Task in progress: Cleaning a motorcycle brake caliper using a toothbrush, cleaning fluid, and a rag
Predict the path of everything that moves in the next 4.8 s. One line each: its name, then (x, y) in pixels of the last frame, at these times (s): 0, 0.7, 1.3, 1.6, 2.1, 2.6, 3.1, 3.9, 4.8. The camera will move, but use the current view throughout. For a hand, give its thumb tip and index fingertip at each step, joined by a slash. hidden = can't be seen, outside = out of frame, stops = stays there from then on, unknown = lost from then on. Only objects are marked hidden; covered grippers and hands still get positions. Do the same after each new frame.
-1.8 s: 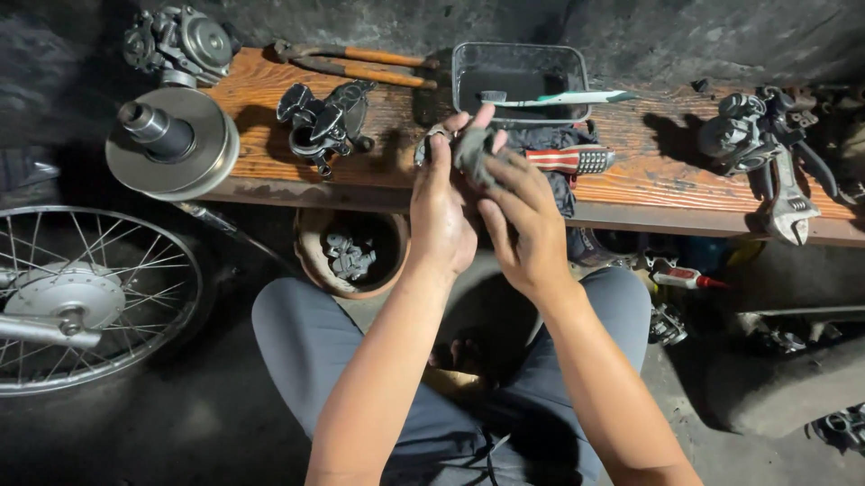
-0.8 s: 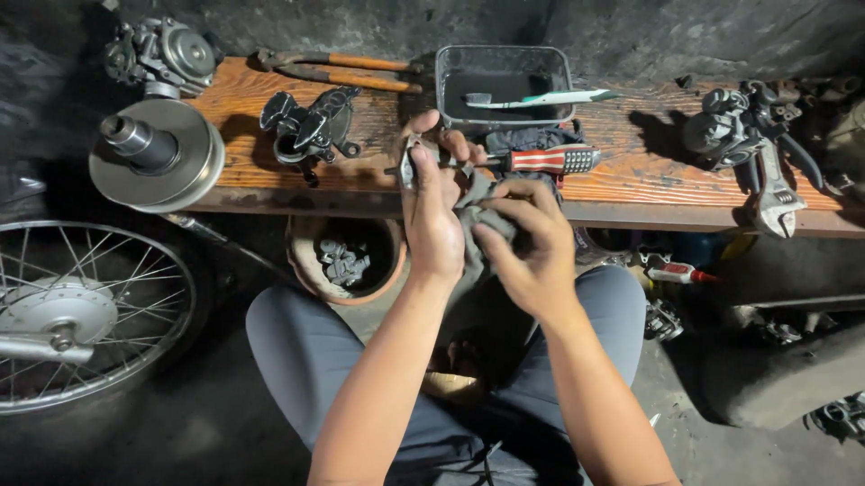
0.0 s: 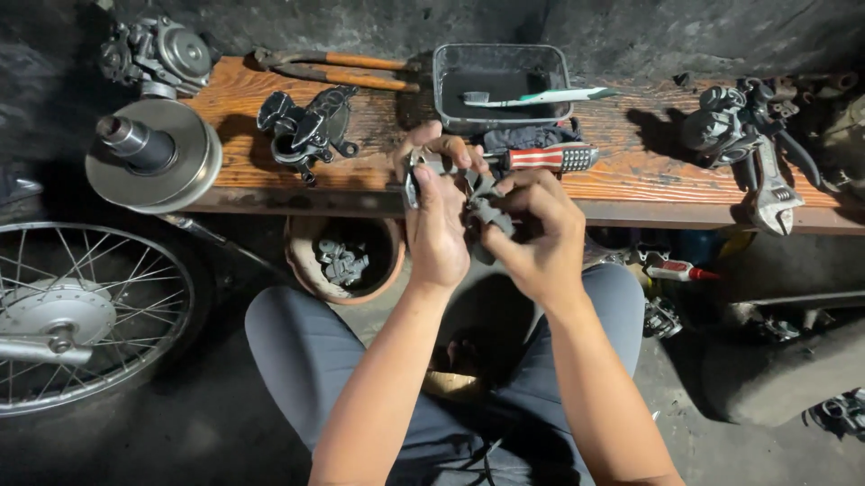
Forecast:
curved metal caliper bracket: (435, 170) (438, 171) (441, 210) (416, 167) (425, 166) (458, 190) (473, 218) (445, 231) hidden
gray cleaning rag: (487, 216) (488, 211) (487, 207) (522, 224) (477, 219) (498, 225) (499, 225) (503, 184) (450, 198)
left hand: (420, 170)/(435, 124) (425, 162)/(443, 120) (457, 198)/(481, 168) (368, 167)/(377, 118) (371, 163)/(393, 117) (418, 149)/(472, 132) (469, 176)/(460, 153) (417, 157)/(453, 120) (401, 156)/(472, 117)
right hand: (482, 222)/(495, 211) (469, 212)/(477, 192) (495, 195)/(485, 204) (568, 173)/(550, 165) (492, 229)/(487, 215) (486, 231)/(489, 213) (492, 237)/(486, 238) (510, 158)/(514, 134) (458, 190)/(439, 157)

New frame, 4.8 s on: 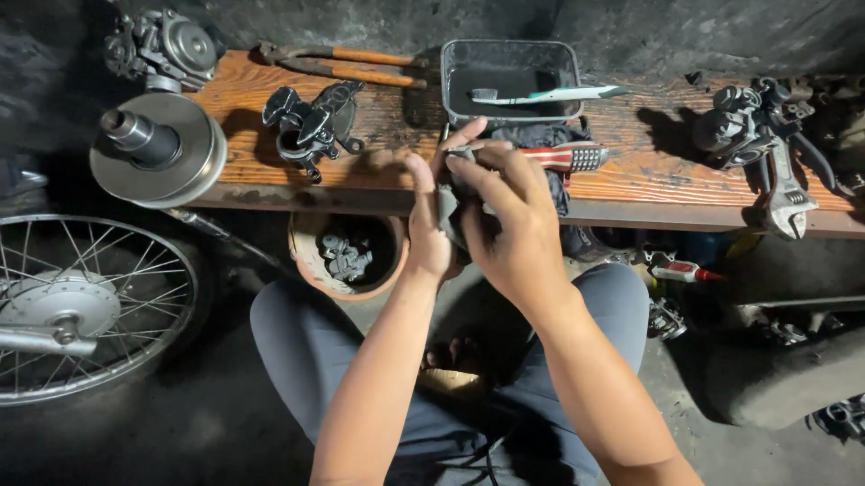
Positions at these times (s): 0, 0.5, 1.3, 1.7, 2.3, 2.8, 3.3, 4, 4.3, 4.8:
curved metal caliper bracket: hidden hidden (429, 148) (430, 159) (437, 157) (441, 143) (434, 145) (436, 170) (429, 180) (459, 224)
gray cleaning rag: (457, 200) (455, 190) (479, 228) (453, 197) (464, 189) (447, 167) (467, 199) (552, 187) (505, 189) (504, 189)
left hand: (407, 155)/(479, 117) (409, 157)/(487, 115) (404, 96)/(410, 84) (394, 111)/(427, 99) (381, 144)/(478, 109) (392, 149)/(475, 97) (446, 134)/(465, 110) (439, 136)/(452, 148) (415, 151)/(441, 166) (474, 229)/(480, 219)
right hand: (465, 191)/(446, 158) (471, 201)/(448, 162) (502, 214)/(497, 181) (471, 209)/(455, 187) (467, 202)/(456, 182) (454, 208)/(446, 186) (507, 210)/(505, 189) (596, 185)/(597, 165) (534, 178)/(510, 162) (491, 183)/(503, 177)

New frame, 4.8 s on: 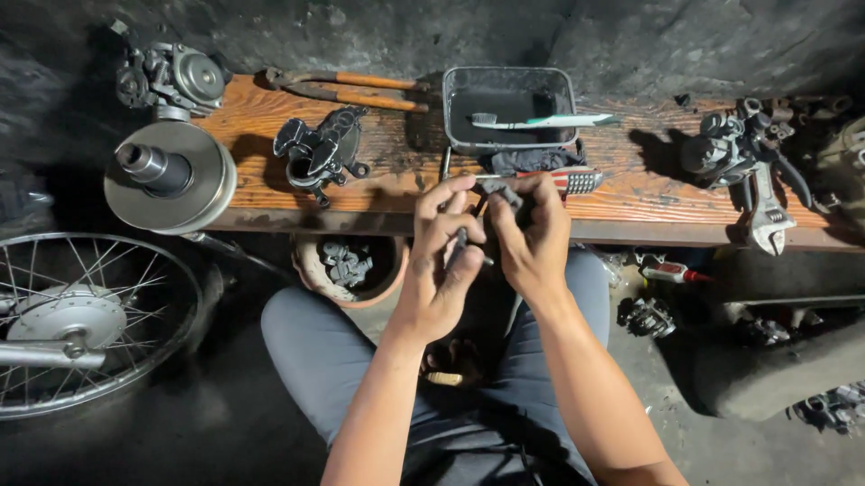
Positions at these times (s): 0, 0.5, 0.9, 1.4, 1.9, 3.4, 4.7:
curved metal caliper bracket: (464, 243) (452, 245) (460, 253) (513, 263) (462, 258) (436, 209) (422, 239)
gray cleaning rag: (504, 203) (496, 231) (502, 214) (545, 213) (541, 212) (479, 242) (495, 191)
left hand: (480, 249)/(484, 237) (507, 306)/(445, 173) (519, 299)/(436, 169) (536, 311)/(503, 179) (513, 300)/(456, 178) (468, 231)/(399, 138) (464, 314)/(442, 170)
right hand: (491, 197)/(502, 191) (497, 189)/(490, 186) (518, 193)/(495, 169) (524, 218)/(534, 197) (569, 169)/(594, 151) (479, 228)/(466, 229) (515, 188)/(521, 160)

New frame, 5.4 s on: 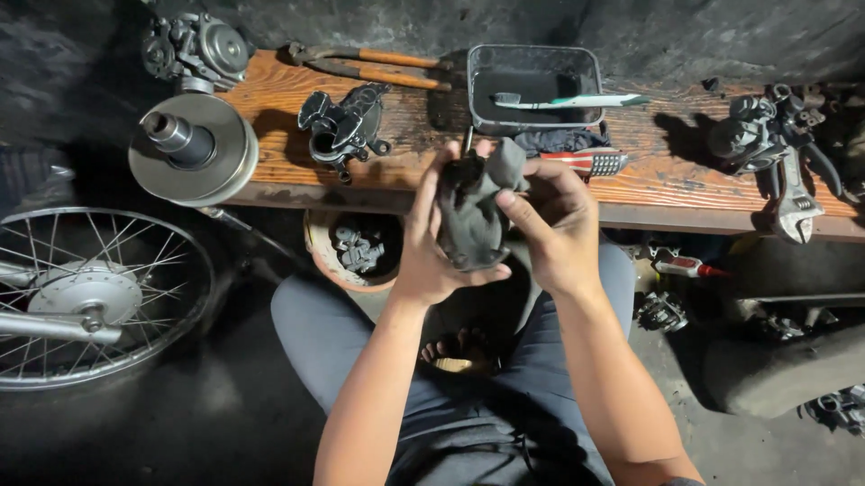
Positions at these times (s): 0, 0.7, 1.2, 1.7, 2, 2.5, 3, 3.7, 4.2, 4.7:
curved metal caliper bracket: (447, 216) (461, 213) (469, 223) (509, 188) (513, 189) (513, 213) (522, 221) (497, 199) (532, 214) (524, 209)
gray cleaning rag: (484, 203) (514, 275) (503, 215) (479, 232) (464, 230) (445, 208) (470, 229) (450, 211) (506, 242) (462, 225)
left hand: (512, 275)/(450, 149) (518, 278)/(475, 140) (532, 280)/(466, 139) (507, 280)/(479, 153) (484, 224)/(477, 173) (440, 184)/(452, 169) (502, 202)/(495, 219) (457, 190)/(459, 172) (508, 212)/(524, 231) (443, 220)/(476, 183)
right hand: (500, 199)/(518, 175) (510, 251)/(501, 247) (525, 222)/(522, 225) (518, 210)/(499, 215) (530, 192)/(503, 208) (533, 204)/(501, 226) (556, 185)/(512, 213) (547, 199)/(515, 182) (531, 217)/(518, 188) (560, 189)/(544, 177)

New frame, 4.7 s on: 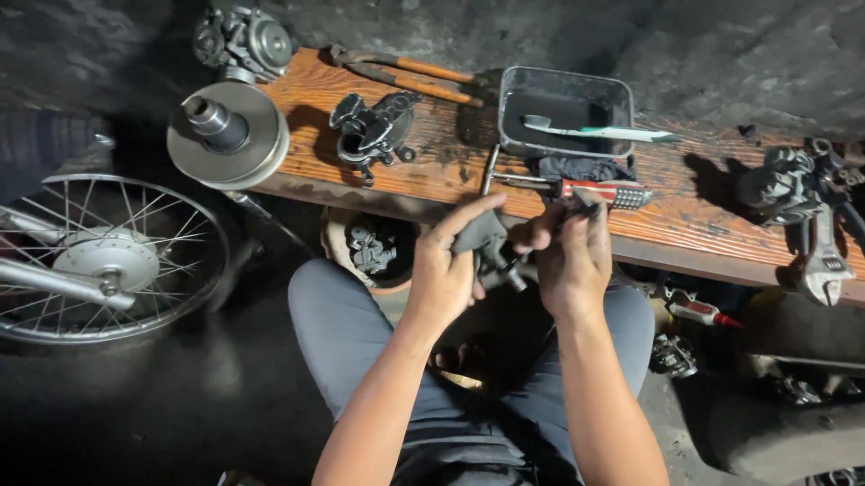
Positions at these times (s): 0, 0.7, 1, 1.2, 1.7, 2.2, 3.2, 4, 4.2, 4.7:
curved metal caliper bracket: (547, 232) (457, 138) (459, 161) (461, 164) (442, 169) (430, 174) (396, 203) (378, 193) (374, 185) (376, 174)
gray cleaning rag: (482, 240) (376, 35) (394, 61) (403, 69) (364, 76) stops
left hand: (464, 233)/(502, 200) (377, 38)/(366, 15) (390, 47)/(396, 31) (394, 48)/(395, 38) (367, 126)/(362, 86) (380, 155)/(354, 115) (355, 205)/(343, 202) (333, 177)/(324, 170) (331, 168)/(321, 160) (337, 158)/(330, 154)
right hand: (586, 217)/(571, 202) (452, 89)/(449, 77) (461, 119)/(458, 107) (460, 126)/(460, 114) (444, 132)/(446, 122) (432, 140)/(436, 134) (423, 184)/(416, 179) (408, 189)/(419, 166) (392, 188)/(412, 152) (401, 169)/(409, 140)

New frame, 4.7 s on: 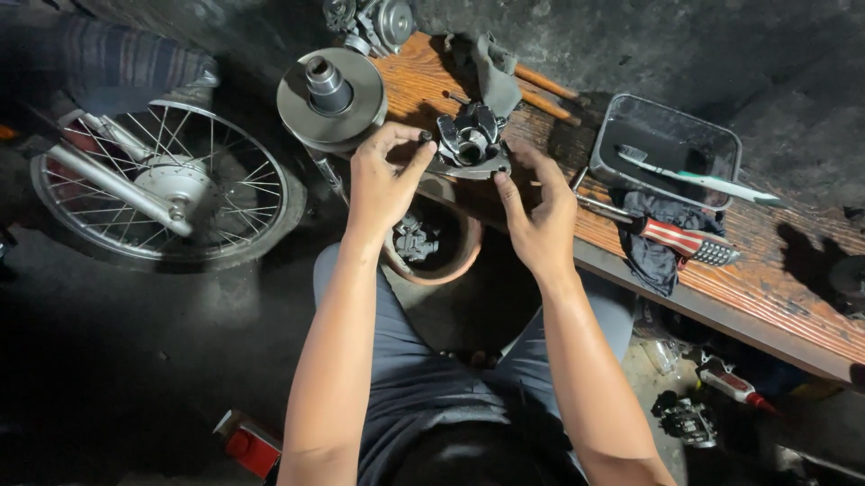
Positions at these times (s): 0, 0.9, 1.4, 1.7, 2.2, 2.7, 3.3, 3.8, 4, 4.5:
curved metal caliper bracket: (466, 170) (473, 153) stops
gray cleaning rag: (491, 73) (491, 73) (511, 15) outside (468, 42) stops
black brake caliper body: (469, 138) (468, 133) (478, 118) (472, 116) (472, 116) (470, 116) (470, 115) (473, 121) (466, 123) (453, 122)
dark brake pad: hidden hidden (511, 80) hidden hidden hidden hidden hidden hidden (535, 48)
left hand: (435, 144)/(426, 138) (432, 126)/(441, 105) (466, 128)/(453, 82) (458, 120)/(448, 87) (462, 115)/(451, 87) (461, 117)/(449, 87) (454, 119)/(443, 85) (462, 120)/(446, 92) (454, 118)/(445, 93) (438, 120)/(431, 88)
right hand: (496, 172)/(512, 145) (535, 149)/(537, 138) (520, 41)/(508, 13) (515, 15)/outside (519, 118)/(474, 92) (502, 132)/(477, 97) (538, 45)/(522, 41) (513, 120)/(494, 101) (511, 123)/(486, 104) (543, 70)/(534, 46)

